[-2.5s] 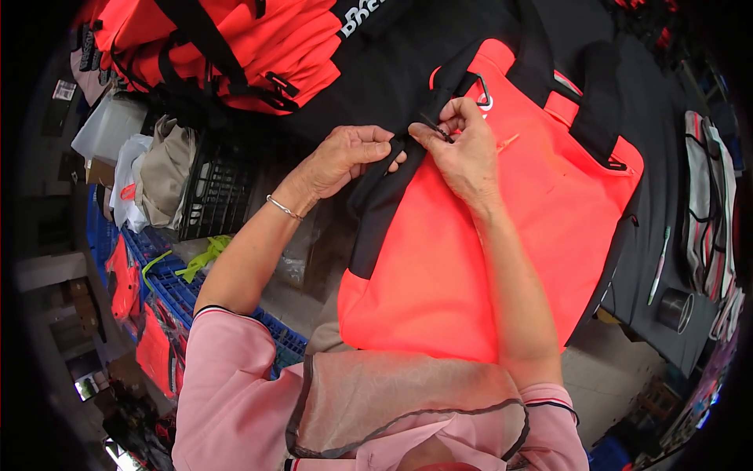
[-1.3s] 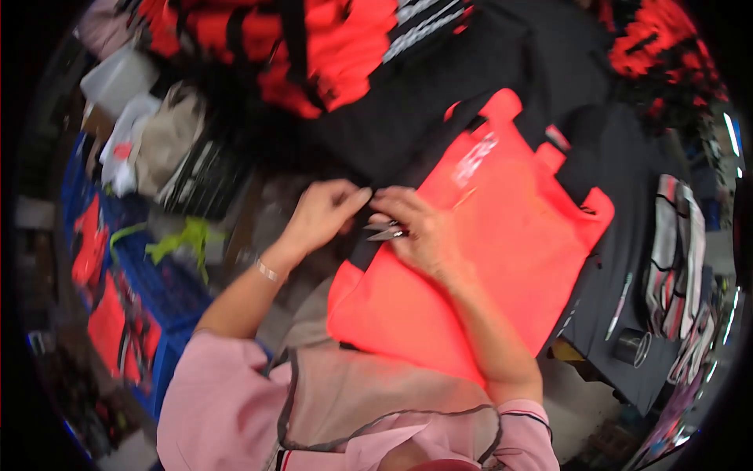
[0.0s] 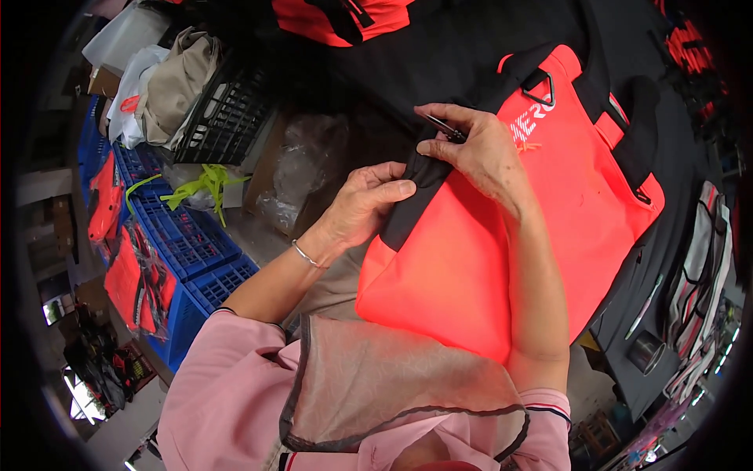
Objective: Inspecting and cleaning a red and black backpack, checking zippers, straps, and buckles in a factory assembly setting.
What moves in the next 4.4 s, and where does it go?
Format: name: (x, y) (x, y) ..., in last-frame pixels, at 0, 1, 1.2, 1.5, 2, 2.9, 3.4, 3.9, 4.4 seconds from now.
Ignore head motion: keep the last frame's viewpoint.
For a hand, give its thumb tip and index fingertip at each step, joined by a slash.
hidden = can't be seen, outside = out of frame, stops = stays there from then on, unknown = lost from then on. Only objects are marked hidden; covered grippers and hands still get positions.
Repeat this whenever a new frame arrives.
red and black backpack: (500, 218) (540, 219) (525, 216) (536, 218) (524, 218) (534, 214) (518, 208) (526, 220) hidden
thread snips with orange cord: (445, 127) (495, 144) (554, 193) (615, 298) (588, 310) (652, 259) stops
green and white toothbrush: (645, 306) (645, 306) (645, 306) (645, 306) (645, 306) (647, 290) (656, 369) (648, 368) (644, 365)
left hand: (412, 183)/(421, 172) (419, 129)/(407, 145) (422, 124)/(399, 139) (446, 121)/(415, 103) (445, 107)/(453, 69) (603, 186)/(633, 161) (599, 189)/(628, 166) (600, 180)/(628, 157) unknown
right hand: (424, 150)/(425, 115) (463, 133)/(453, 137) (538, 177)/(534, 179) (603, 279)/(611, 280) (580, 293)/(590, 292) (636, 304)/(635, 305) (645, 385)/(648, 381) (643, 382)/(643, 380) (640, 381)/(640, 377)

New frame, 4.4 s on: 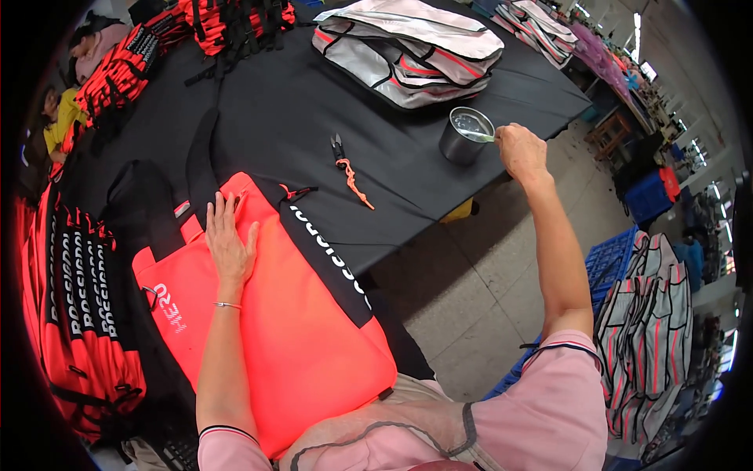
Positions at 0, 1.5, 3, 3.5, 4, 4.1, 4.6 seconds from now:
green and white toothbrush: (485, 137) (497, 156) (216, 227) (198, 237) (208, 178) (208, 173) (200, 180)
right hand: (507, 140)/(503, 139) (507, 166)/(508, 162) (275, 180)/(278, 178) (263, 186)/(264, 182) (266, 169)/(275, 152) (263, 168)/(273, 151) (253, 189)/(264, 165)

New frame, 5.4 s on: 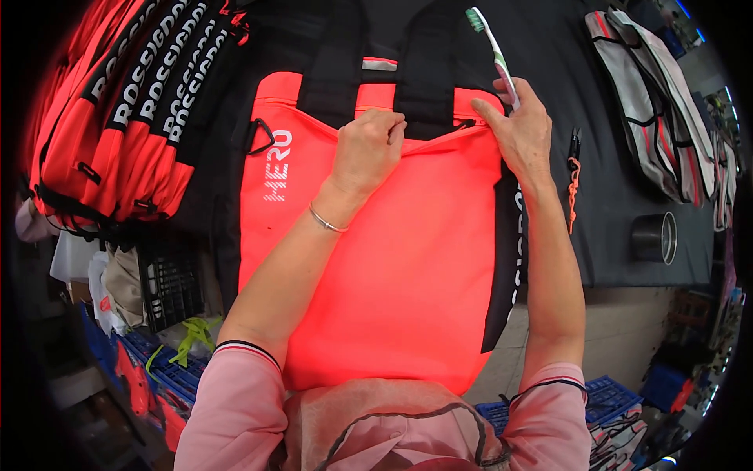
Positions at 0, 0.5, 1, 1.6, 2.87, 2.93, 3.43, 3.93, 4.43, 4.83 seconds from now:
thread snips with orange cord: (575, 145) (575, 145) (573, 140) (536, 146) (414, 114) (414, 116) (407, 120) (497, 95) (502, 101) (501, 103)
green and white toothbrush: (498, 57) (593, 108) (605, 182) stops
left hand: (403, 122)/(398, 120) (386, 121)/(380, 119) (394, 125)/(387, 124) (392, 131)/(386, 127) (384, 127)/(379, 129) (385, 126)/(380, 128) (387, 126)/(381, 127) (446, 193)/(443, 190) (451, 173)/(452, 150) (432, 176)/(439, 133)
right hand: (475, 101)/(499, 89) (589, 139)/(594, 125) (566, 147)/(575, 140) (556, 110)/(562, 89) (426, 123)/(430, 106) (425, 123)/(431, 113) (427, 120)/(420, 120) (463, 103)/(493, 90) (476, 101)/(492, 106) (478, 102)/(493, 101)

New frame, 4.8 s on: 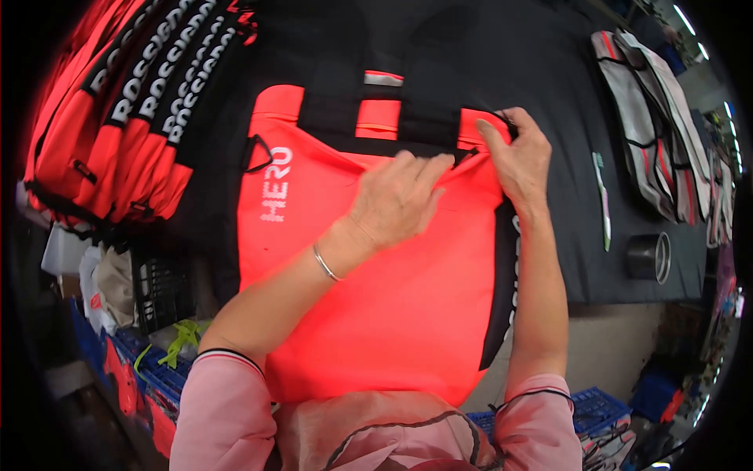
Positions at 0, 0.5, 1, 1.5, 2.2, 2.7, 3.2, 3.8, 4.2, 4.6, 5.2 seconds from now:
red and black backpack: (374, 247) (374, 244) (374, 235) (388, 237) (366, 266) (345, 285) (354, 267) (365, 248) (369, 242) stops
thread snips with orange cord: (508, 124) (513, 130) (515, 125) (479, 56) (421, 99) (522, 246) (450, 282) (465, 274) (478, 265) stops
left hand: (436, 193)/(445, 151) (333, 190)/(335, 175) (323, 184)/(334, 168) (334, 177)/(353, 149) (285, 54)/(295, 42) (417, 256)/(437, 207) (387, 310)/(395, 274) (424, 322)/(411, 311) (427, 306)/(428, 293) (421, 305)/(426, 287) (424, 298)/(427, 277)
right hand: (485, 121)/(500, 120) (489, 126)/(506, 127) (489, 123)/(505, 122) (467, 65)/(478, 71) (418, 120)/(416, 97) (499, 242)/(506, 207) (424, 268)/(426, 259) (441, 270)/(438, 260) (467, 253)/(454, 252) stops

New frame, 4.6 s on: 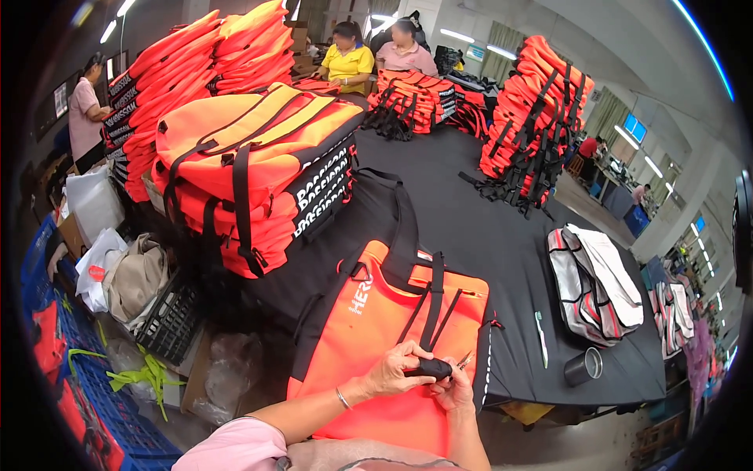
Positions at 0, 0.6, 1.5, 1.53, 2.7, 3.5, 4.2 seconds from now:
thread snips with orange cord: (460, 365) (463, 365) (462, 364) (462, 364) (454, 369) (457, 379) (439, 394)
left hand: (430, 381)/(435, 368) (429, 381)/(433, 367) (425, 384)/(427, 370) (425, 384)/(427, 370) (416, 392)/(417, 379) (413, 391)/(412, 377) (408, 397)/(417, 384)
right hand: (454, 362)/(445, 362) (454, 363)/(446, 363) (452, 363)/(444, 364) (452, 364)/(444, 364) (439, 370)/(433, 369) (452, 382)/(455, 369) (434, 399)/(443, 392)

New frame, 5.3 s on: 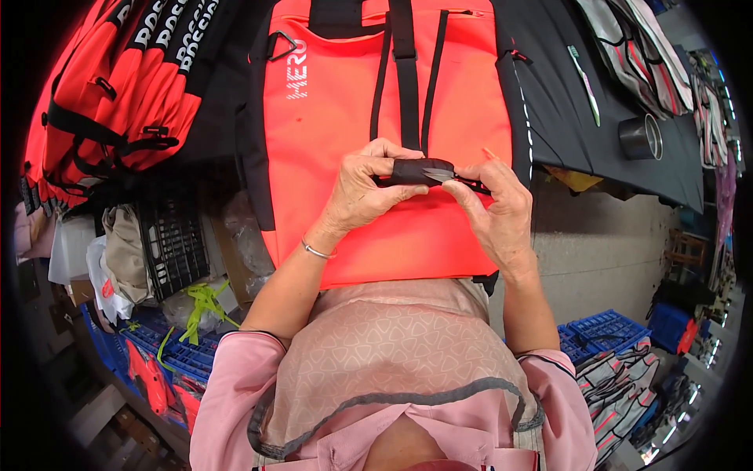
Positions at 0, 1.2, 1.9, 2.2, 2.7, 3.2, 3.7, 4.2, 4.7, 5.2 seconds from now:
red and black backpack: hidden (385, 129) (385, 121) (387, 119) (378, 117) (370, 117) (365, 110) (356, 113) (382, 113) (383, 127)
thread snips with orange cord: (456, 179) (460, 172) (524, 27) outside outside outside (386, 29) (492, 31) (432, 72) (448, 129)
right hand: (450, 185)/(464, 174) (456, 181)/(471, 167) (499, 24)/(503, 25) outside outside outside (358, 24)/(360, 12) (442, 19)/(447, 35) (415, 76)/(406, 76) (444, 137)/(455, 118)

